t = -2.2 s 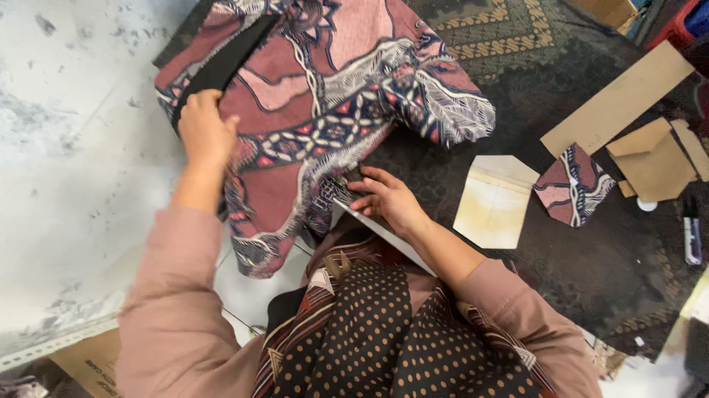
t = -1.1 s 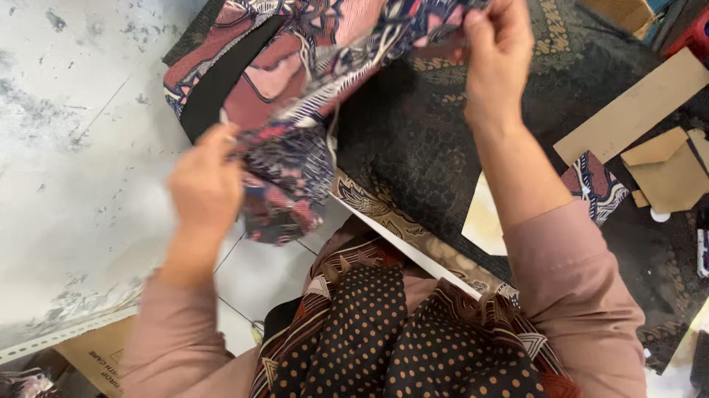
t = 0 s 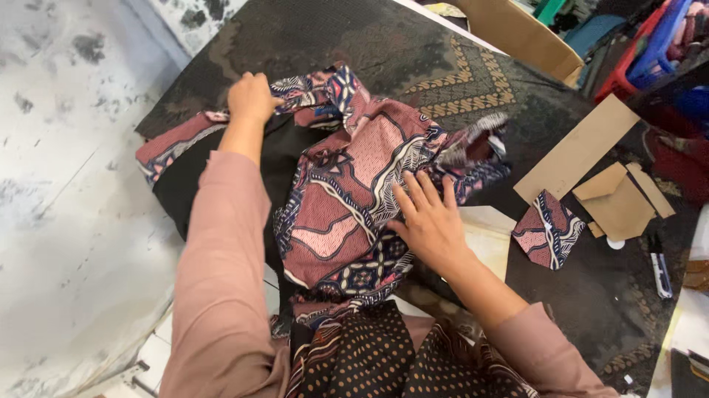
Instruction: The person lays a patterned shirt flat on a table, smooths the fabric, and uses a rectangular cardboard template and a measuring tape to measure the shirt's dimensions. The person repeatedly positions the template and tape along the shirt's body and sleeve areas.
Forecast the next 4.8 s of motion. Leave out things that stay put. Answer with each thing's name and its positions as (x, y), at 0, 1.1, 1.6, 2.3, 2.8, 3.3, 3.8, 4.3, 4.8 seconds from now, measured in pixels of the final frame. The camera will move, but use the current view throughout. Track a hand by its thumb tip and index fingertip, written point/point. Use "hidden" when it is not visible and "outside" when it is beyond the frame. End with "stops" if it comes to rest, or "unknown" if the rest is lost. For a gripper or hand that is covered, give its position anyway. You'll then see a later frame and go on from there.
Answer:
pink and navy batik shirt with black lining: (327, 177) (324, 169) (314, 176) (316, 161) (312, 159) (317, 158) stops
batik fabric pocket piece: (548, 230) (548, 230) (548, 230) (548, 230) (556, 223) (555, 219) (389, 281) (350, 221) (353, 214)
left hand: (280, 104)/(260, 85) (335, 187)/(302, 161) (296, 223)/(288, 218) (346, 187)/(342, 152) (426, 222)/(426, 180) (441, 246)/(435, 201) (365, 262)/(366, 254) (334, 180)/(332, 173) (334, 179)/(331, 175)
right hand: (394, 224)/(399, 188) (356, 114)/(354, 108) (343, 102)/(327, 72) (374, 299)/(359, 256) (597, 226)/(600, 221) (598, 206)/(611, 204) (424, 284)/(427, 279) (382, 194)/(384, 193) (384, 189)/(385, 187)

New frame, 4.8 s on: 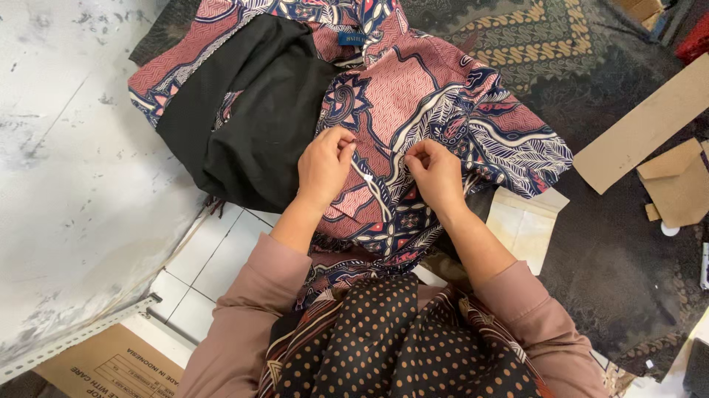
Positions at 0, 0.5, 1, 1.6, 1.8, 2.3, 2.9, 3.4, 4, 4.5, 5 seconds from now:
batik fabric pocket piece: (371, 184) (373, 180) (371, 179) (370, 181) (361, 183) (356, 188) (363, 190) (363, 183) (363, 183) (363, 183) (370, 181)
left hand: (354, 146)/(351, 140) (354, 139)/(350, 133) (353, 141)/(345, 123) (354, 143)/(349, 138) (346, 162)/(338, 149) (331, 193)/(327, 192) (357, 183)/(353, 157) (397, 199)/(402, 158) (324, 165)/(330, 140) (363, 200)/(360, 160) (378, 176)/(365, 133)
right hand: (408, 159)/(410, 157) (406, 152)/(410, 150) (407, 153)/(410, 151) (398, 149)/(404, 136) (360, 170)/(354, 139) (352, 181)/(349, 139) (364, 180)/(361, 142) (442, 194)/(449, 163) (403, 234)/(407, 193) (394, 244)/(388, 212) (409, 155)/(412, 146)

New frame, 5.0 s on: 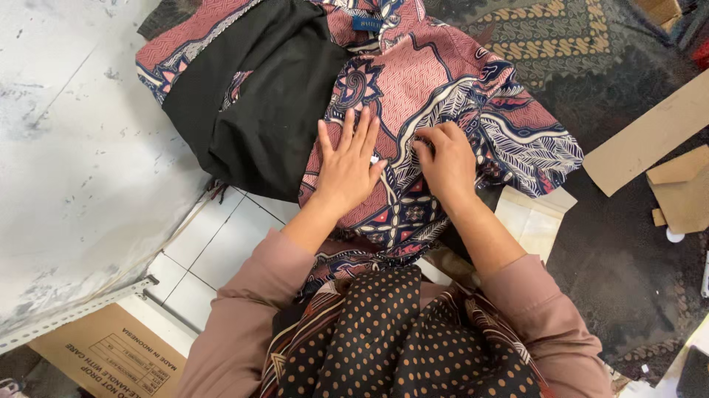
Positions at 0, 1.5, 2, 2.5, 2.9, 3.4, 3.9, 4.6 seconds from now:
left hand: (385, 163)/(373, 118) (398, 179)/(381, 128) (398, 179)/(390, 131) (398, 178)/(398, 137) (398, 178)/(399, 137) (397, 179)/(395, 134) (401, 144)/(404, 122) (411, 144)/(407, 141)
right hand: (418, 143)/(421, 134) (410, 144)/(415, 140) (411, 141)/(418, 139) (412, 140)/(418, 138) (415, 140)/(418, 135) (430, 137)/(430, 134) (399, 186)/(411, 153) (398, 184)/(413, 151)

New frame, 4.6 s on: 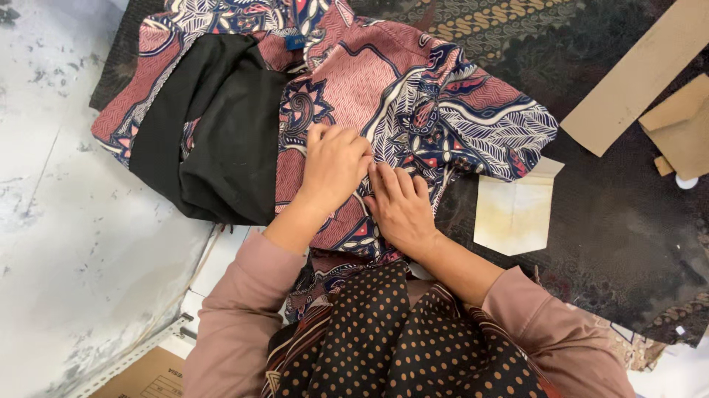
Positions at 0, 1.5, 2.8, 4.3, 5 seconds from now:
batik fabric pocket piece: (343, 193) (348, 192) (362, 190) (338, 188) (336, 191)
left hand: (371, 158)/(366, 156) (374, 161)/(368, 156) (389, 156)/(381, 152) (339, 145)/(337, 138) (314, 142)/(307, 132)
right hand: (368, 200)/(373, 165) (372, 203)/(378, 168) (385, 210)/(396, 174) (364, 203)/(368, 168) (356, 201)/(367, 157)

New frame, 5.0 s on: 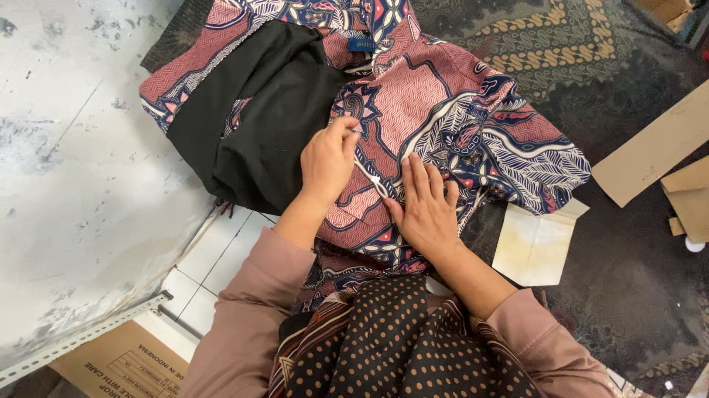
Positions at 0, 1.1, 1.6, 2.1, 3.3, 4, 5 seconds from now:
pink and navy batik shirt with black lining: (352, 116) (352, 116) (352, 116) (352, 116) (350, 129) (357, 129) (355, 135)
long rectangular cardboard template: (658, 144) (658, 144) (658, 144) (658, 144) (387, 167) stops
left hand: (359, 137)/(354, 126) (351, 171)/(340, 163) (354, 167)/(360, 146) (369, 155)/(368, 133) (404, 35)/outside (398, 10)/(389, 16) (428, 42)/(407, 32)
right hand: (388, 201)/(408, 159) (388, 202)/(408, 160) (387, 204)/(407, 163) (487, 212)/(515, 185) (373, 237)/(386, 186) (379, 136)/(408, 89) (377, 134)/(405, 73)

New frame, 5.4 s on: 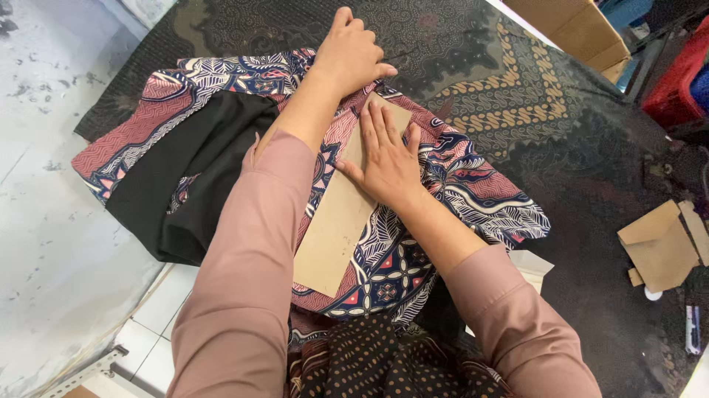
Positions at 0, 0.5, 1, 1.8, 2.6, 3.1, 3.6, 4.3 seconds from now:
long rectangular cardboard template: (352, 197) (352, 197) (349, 191) (356, 182) (357, 176) (354, 185) (355, 188) (488, 286)
right hand: (337, 164)/(369, 108) (341, 158)/(368, 104) (386, 103)/(391, 100) (384, 91)/(394, 94) (387, 93)/(393, 94) (389, 93)/(394, 94) (391, 89)/(397, 90) (551, 245)/(560, 235)

